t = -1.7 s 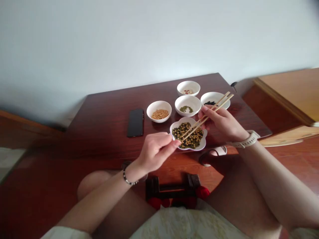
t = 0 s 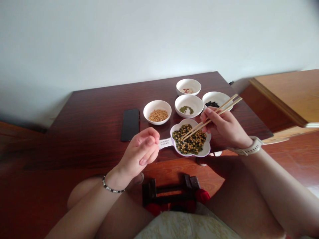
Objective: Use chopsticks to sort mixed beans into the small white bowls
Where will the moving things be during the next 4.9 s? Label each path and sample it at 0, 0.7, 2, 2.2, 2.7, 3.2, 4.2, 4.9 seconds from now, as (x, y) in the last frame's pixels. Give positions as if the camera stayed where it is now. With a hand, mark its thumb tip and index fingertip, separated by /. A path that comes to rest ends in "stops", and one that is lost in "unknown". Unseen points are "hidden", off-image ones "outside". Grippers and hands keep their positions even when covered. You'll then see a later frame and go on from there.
pair of wooden chopsticks: (212, 118) (211, 118) (213, 109) (207, 101) (208, 97) (222, 102) (205, 118) (202, 100)
left hand: (157, 140)/(157, 147) (143, 118)/(151, 143) (143, 123)/(153, 141) (149, 127)/(155, 147) unknown
right hand: (203, 107)/(203, 122) (203, 108)/(202, 123) (209, 94)/(207, 108) (205, 84)/(202, 100) (200, 83)/(198, 97) (218, 85)/(212, 104) (195, 108)/(196, 123) (197, 83)/(194, 99)

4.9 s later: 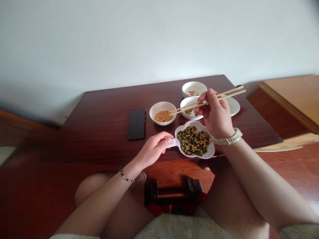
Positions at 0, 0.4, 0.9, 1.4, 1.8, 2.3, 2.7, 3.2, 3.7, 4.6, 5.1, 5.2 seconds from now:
pair of wooden chopsticks: (208, 102) (214, 101) (221, 120) (215, 121) (216, 121) (215, 120) (218, 119) (215, 119) (216, 119) (218, 116) (214, 118) (214, 118)
right hand: (203, 86)/(200, 101) (209, 86)/(205, 100) (213, 109)/(210, 123) (204, 113)/(203, 126) (207, 111)/(206, 124) (205, 112)/(203, 125) (209, 110)/(206, 123) (207, 110)/(205, 123) (206, 109)/(204, 122) (210, 106)/(207, 120) (205, 109)/(203, 122) (205, 109)/(204, 122)

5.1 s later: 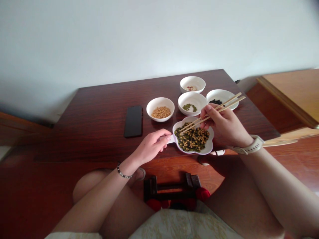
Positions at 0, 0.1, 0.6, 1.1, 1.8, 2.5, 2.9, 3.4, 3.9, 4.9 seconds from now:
pair of wooden chopsticks: (212, 114) (212, 114) (216, 113) (229, 107) (236, 105) (218, 118) (216, 115) (217, 115) (216, 115) (213, 116)
left hand: (174, 136)/(172, 141) (174, 136)/(172, 140) (174, 136)/(172, 140) (189, 152)/(177, 160) (181, 149)/(169, 160) (181, 144)/(169, 156) (183, 143)/(168, 154) (185, 141)/(168, 155) (185, 144)/(169, 156) (185, 140)/(169, 154)
right hand: (203, 104)/(201, 118) (203, 104)/(202, 118) (209, 101)/(206, 116) (224, 92)/(217, 109) (237, 85)/(234, 103) (211, 104)/(210, 122) (208, 102)/(207, 119) (209, 103)/(208, 119) (207, 101)/(208, 119) (203, 104)/(206, 121)

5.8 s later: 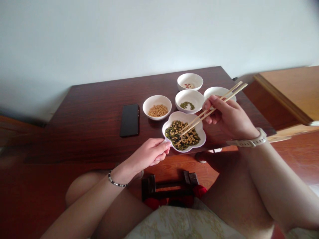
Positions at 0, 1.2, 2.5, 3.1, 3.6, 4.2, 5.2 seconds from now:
pair of wooden chopsticks: (213, 109) (203, 106) (204, 105) (203, 105) (205, 105) (205, 103) (199, 93)
right hand: (206, 93)/(207, 109) (193, 91)/(196, 107) (194, 90)/(197, 107) (192, 92)/(195, 108) (193, 91)/(196, 107) (197, 87)/(199, 105) (195, 72)/(190, 90)

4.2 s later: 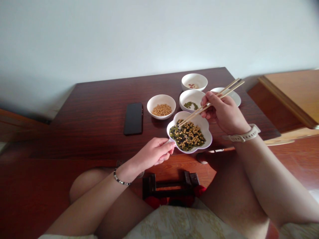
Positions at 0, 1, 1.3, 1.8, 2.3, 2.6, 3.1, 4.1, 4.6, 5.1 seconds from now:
pair of wooden chopsticks: (210, 103) (204, 93) (210, 93) (220, 104) (218, 104) (217, 104) (217, 105) (208, 91) (216, 105) (213, 105)
right hand: (203, 87)/(203, 105) (202, 71)/(195, 90) (207, 75)/(205, 92) (211, 91)/(210, 106) (210, 90)/(208, 106) (211, 91)/(207, 107) (210, 91)/(207, 107) (207, 73)/(203, 90) (211, 91)/(207, 106) (207, 92)/(207, 105)

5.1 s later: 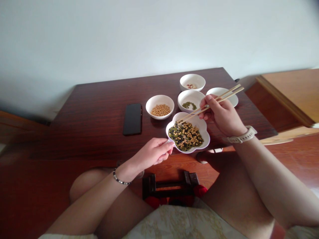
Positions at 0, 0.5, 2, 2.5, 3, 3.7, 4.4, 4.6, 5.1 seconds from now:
pair of wooden chopsticks: (210, 105) (210, 105) (210, 93) (214, 108) (211, 108) (212, 99) (206, 98) (205, 104) (205, 106)
right hand: (204, 92)/(205, 105) (205, 92)/(205, 105) (209, 75)/(206, 91) (208, 96)/(206, 109) (205, 95)/(203, 110) (210, 82)/(208, 97) (202, 82)/(202, 96) (200, 91)/(199, 106) (197, 94)/(198, 107)

